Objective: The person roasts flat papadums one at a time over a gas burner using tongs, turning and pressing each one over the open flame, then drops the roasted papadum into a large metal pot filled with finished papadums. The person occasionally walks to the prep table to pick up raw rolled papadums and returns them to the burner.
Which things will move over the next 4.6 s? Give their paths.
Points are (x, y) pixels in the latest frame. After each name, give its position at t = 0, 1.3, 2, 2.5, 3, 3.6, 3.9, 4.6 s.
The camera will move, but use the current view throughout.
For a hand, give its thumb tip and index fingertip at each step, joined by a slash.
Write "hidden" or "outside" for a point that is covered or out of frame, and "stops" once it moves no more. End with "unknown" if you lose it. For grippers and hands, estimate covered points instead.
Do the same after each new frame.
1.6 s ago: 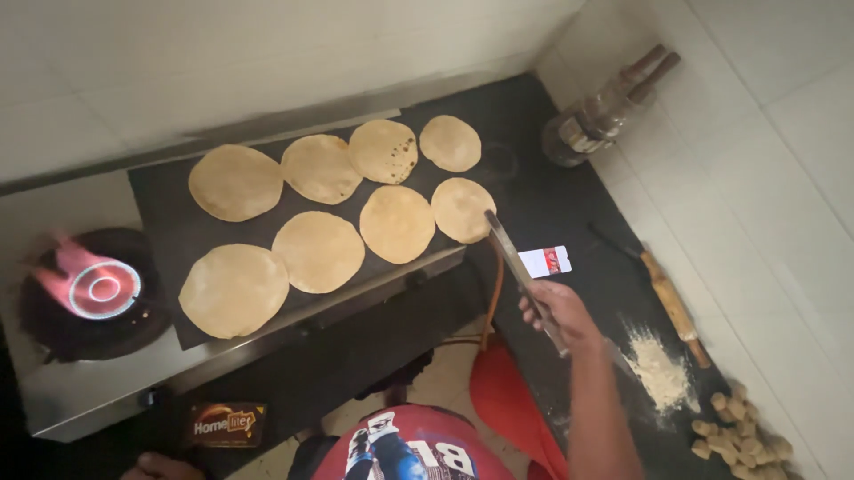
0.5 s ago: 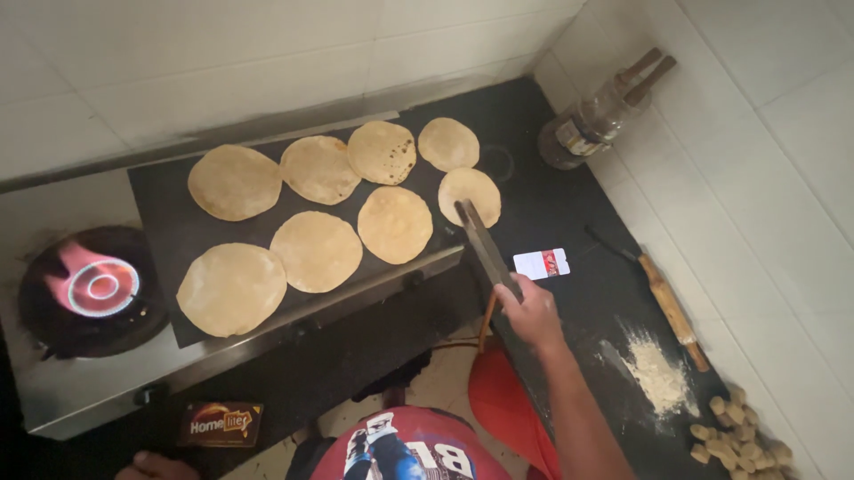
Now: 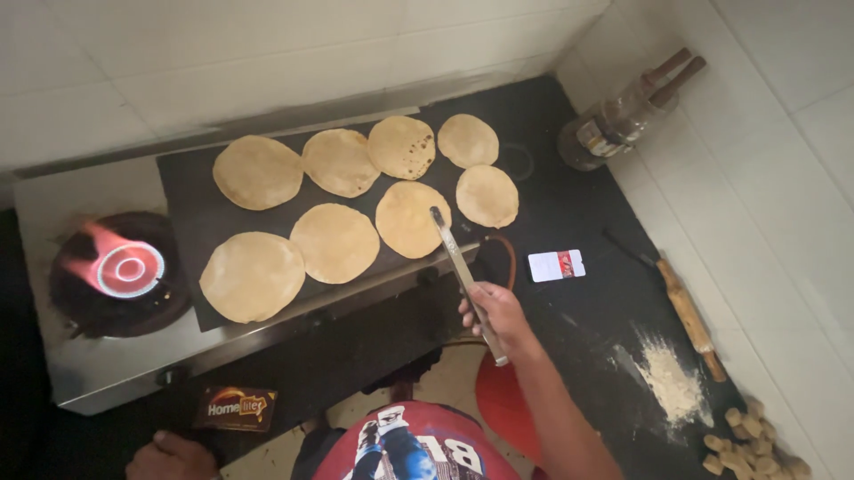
metal tongs: (466, 280) (423, 305) (408, 287) (411, 314) (359, 288) (364, 303) (425, 314) (387, 329)
brown-spotted papadum: (412, 219) (432, 202) stops
plain round papadum: (335, 243) (338, 242) (370, 220) stops
large flour-dusted papadum: (252, 276) (252, 276) (252, 276) (252, 276) (266, 258) (305, 241) stops
left hand: (164, 445)/(177, 459) (167, 438)/(173, 458) (167, 433)/(175, 455) (170, 432)/(174, 451) (169, 427)/(174, 449) (167, 429)/(172, 451) (167, 429)/(174, 451) (174, 430)/(175, 450)
right hand: (475, 290)/(465, 297) (431, 317)/(422, 325) (424, 314)/(433, 290) (415, 333)/(411, 326) (359, 308)/(353, 312) (378, 339)/(382, 313) (421, 336)/(419, 330) (400, 359)/(394, 360)

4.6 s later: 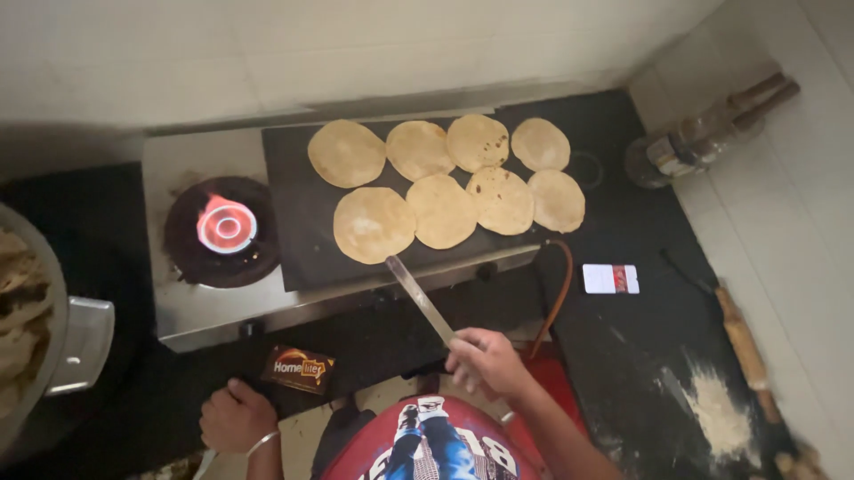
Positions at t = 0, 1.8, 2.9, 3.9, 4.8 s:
metal tongs: (434, 317) hidden hidden (413, 328) (417, 358)
pale raw papadum: hidden outside (389, 323) outside hidden
left hand: (234, 383)/(233, 401) (407, 388)/(393, 389) (396, 344)/(401, 304) (323, 384)/(322, 391) (201, 439)/(206, 447)
right hand: (455, 345)/(447, 346) outside (427, 320)/(399, 313) outside (431, 376)/(430, 360)

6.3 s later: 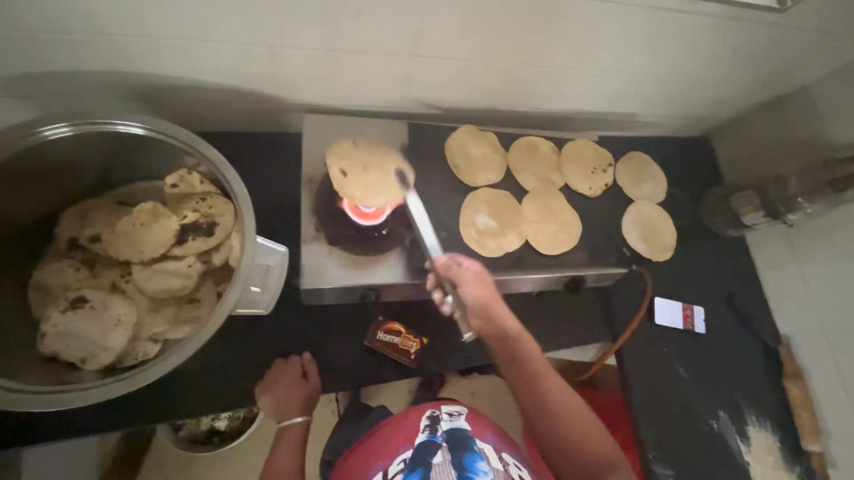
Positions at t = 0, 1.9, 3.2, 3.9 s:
metal tongs: (434, 253) (448, 324) (448, 324) (471, 340)
brown-spotted papadum: (368, 172) hidden (411, 205) (411, 205)
pale raw papadum: hidden outside (632, 306) (595, 230)
left hand: (305, 353)/(298, 372) (393, 419)/(386, 426) (584, 368)/(582, 331) (328, 445)/(321, 453)
right hand: (444, 259)/(435, 267) outside (668, 305)/(654, 281) (514, 371)/(515, 353)

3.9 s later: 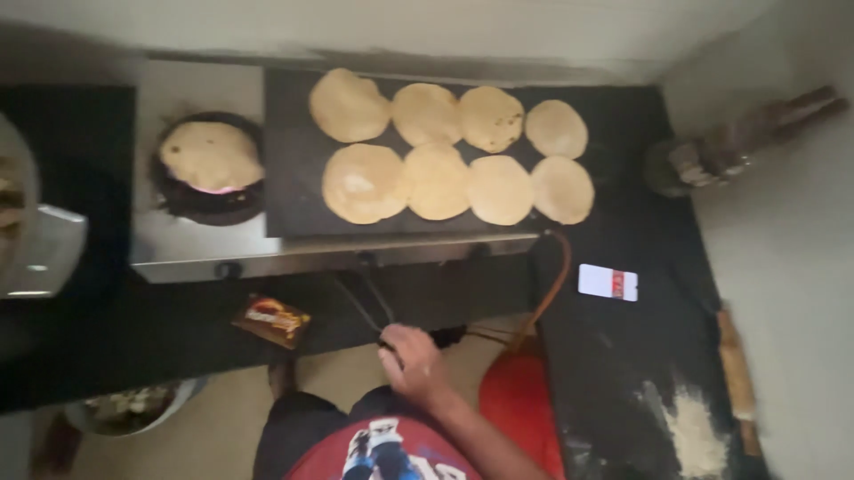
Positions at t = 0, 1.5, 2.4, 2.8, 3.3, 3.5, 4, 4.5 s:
metal tongs: (374, 313) (281, 203) (333, 258) (316, 269) (322, 273) (318, 270) (305, 270) (312, 266)
brown-spotted papadum: (211, 156) (166, 151) (175, 155) (187, 155) (201, 155) (205, 153) (218, 152) (232, 155)
left hand: (227, 426)/(221, 434) (117, 332)/(117, 353) (110, 332)/(111, 353) (115, 331)/(115, 353) (114, 330)/(115, 353) (122, 330)/(120, 349) (128, 328)/(123, 353) (120, 330)/(116, 351)
right hand: (385, 346)/(390, 327) (260, 248)/(252, 212) (282, 289)/(288, 281) (267, 286)/(268, 291) (273, 291)/(274, 296) (271, 289)/(271, 295) (256, 290)/(257, 295) (261, 280)/(260, 286)

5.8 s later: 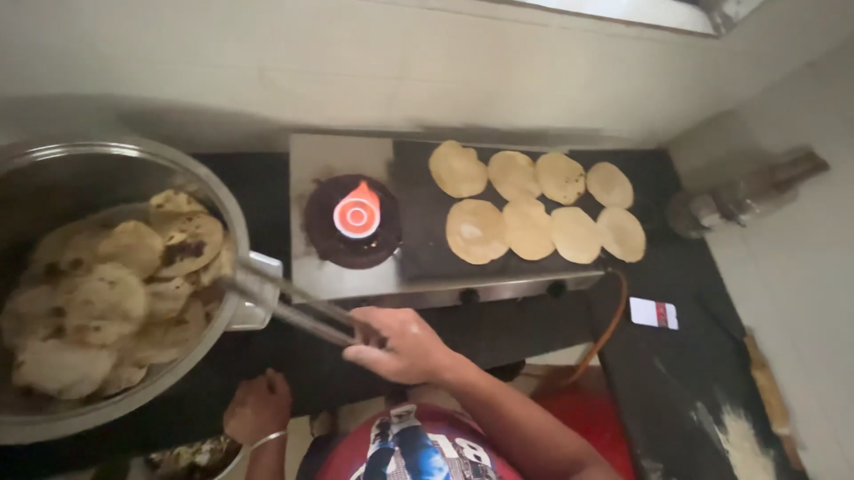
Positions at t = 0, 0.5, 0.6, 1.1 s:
metal tongs: (310, 313) (573, 261) (552, 263) (493, 233)
right hand: (354, 353)/(353, 316) (576, 262)/(558, 267) (563, 263)/(543, 270) (497, 234)/(488, 246)

